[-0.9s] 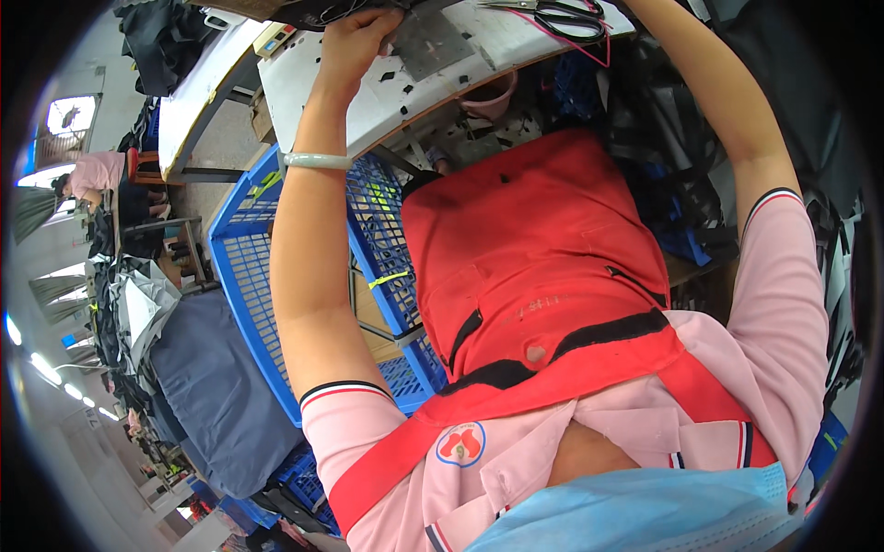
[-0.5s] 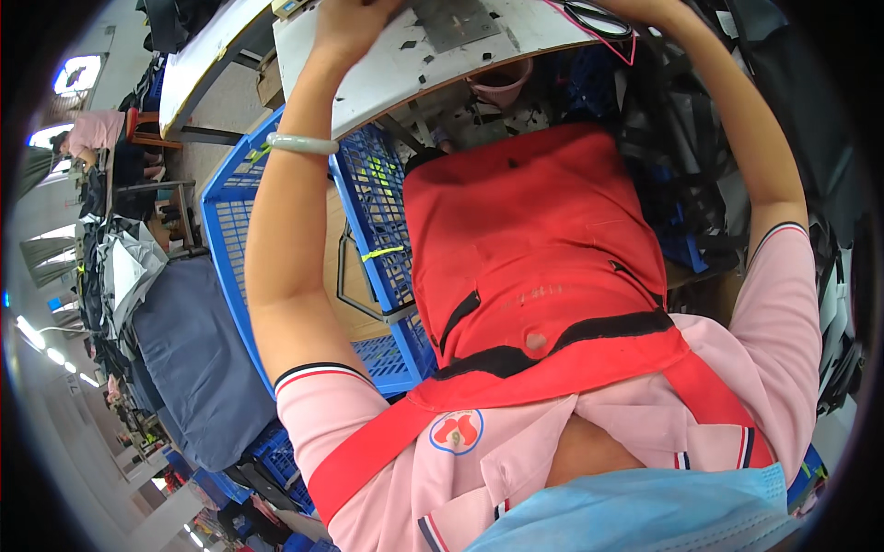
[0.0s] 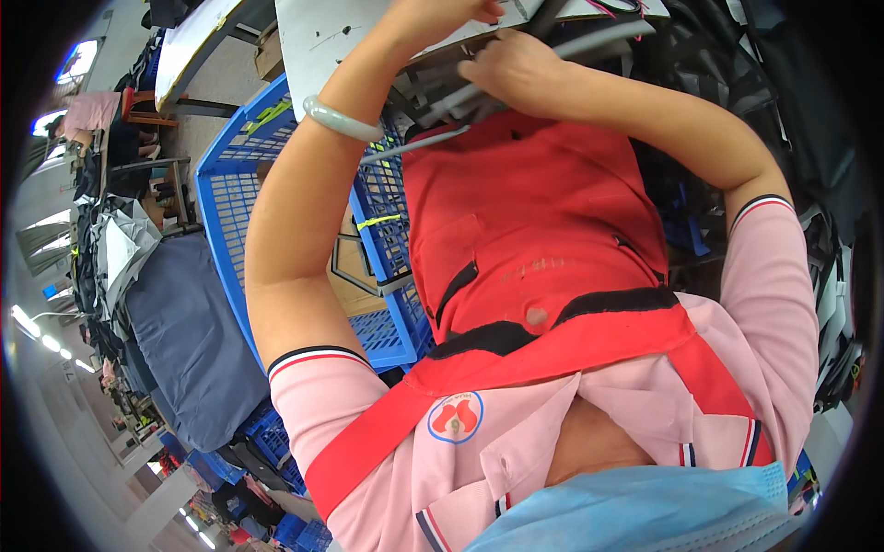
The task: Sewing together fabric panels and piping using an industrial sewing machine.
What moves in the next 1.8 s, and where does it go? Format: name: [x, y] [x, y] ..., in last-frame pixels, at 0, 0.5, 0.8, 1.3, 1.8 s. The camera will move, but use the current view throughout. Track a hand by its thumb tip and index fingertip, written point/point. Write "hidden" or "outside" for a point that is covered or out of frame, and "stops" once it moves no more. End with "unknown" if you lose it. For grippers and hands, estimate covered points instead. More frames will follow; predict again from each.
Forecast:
long gray and black fabric piping strip: [569, 48] [543, 62] [533, 30] outside outside
left hand: outside [489, 75]/[493, 87] [478, 45]/[478, 52] outside outside
right hand: [493, 83]/[484, 76] [573, 43]/[568, 20] [568, 18]/[570, 5] outside outside

